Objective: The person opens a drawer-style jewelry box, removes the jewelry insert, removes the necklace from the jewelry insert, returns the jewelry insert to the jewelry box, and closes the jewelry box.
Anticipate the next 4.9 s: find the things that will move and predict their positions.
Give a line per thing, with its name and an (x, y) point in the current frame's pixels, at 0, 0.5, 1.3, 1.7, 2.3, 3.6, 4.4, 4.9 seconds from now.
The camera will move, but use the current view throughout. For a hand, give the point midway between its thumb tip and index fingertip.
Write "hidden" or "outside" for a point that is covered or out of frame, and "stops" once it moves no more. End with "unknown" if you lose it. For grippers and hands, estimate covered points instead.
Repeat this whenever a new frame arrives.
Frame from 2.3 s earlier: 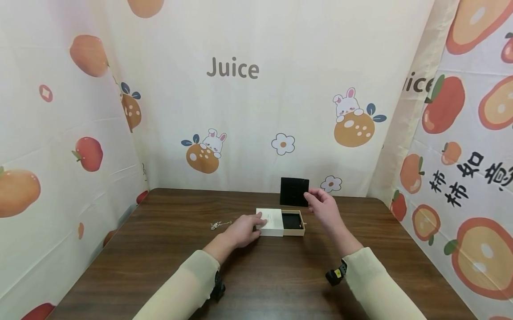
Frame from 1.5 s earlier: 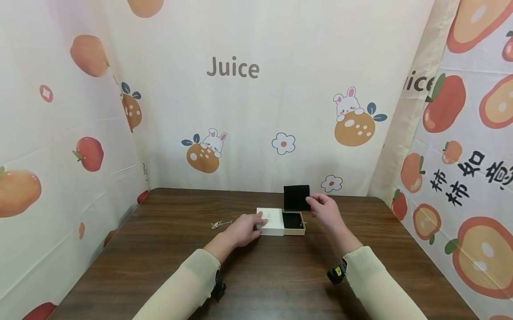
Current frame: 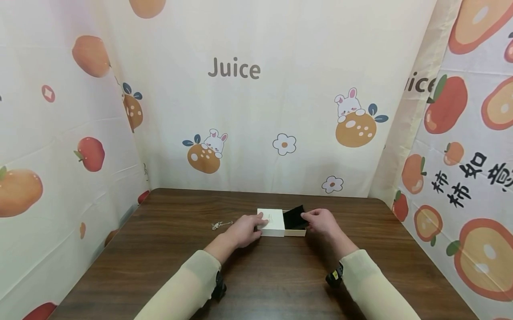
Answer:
right hand: (304, 218) (305, 217) (300, 226) (302, 220) (306, 226) stops

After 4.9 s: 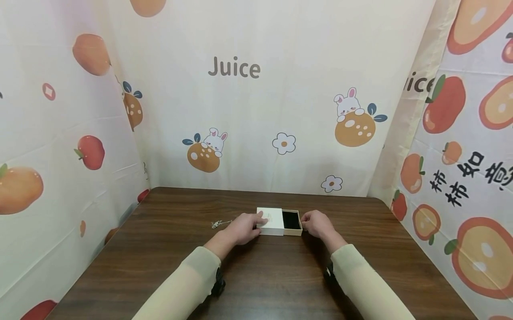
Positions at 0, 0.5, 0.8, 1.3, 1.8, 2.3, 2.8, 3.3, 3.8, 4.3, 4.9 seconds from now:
right hand: (303, 227) (304, 227) (303, 227) (301, 227) (297, 227) (294, 226) (291, 226) (287, 226) (286, 226) (286, 226) (301, 224)

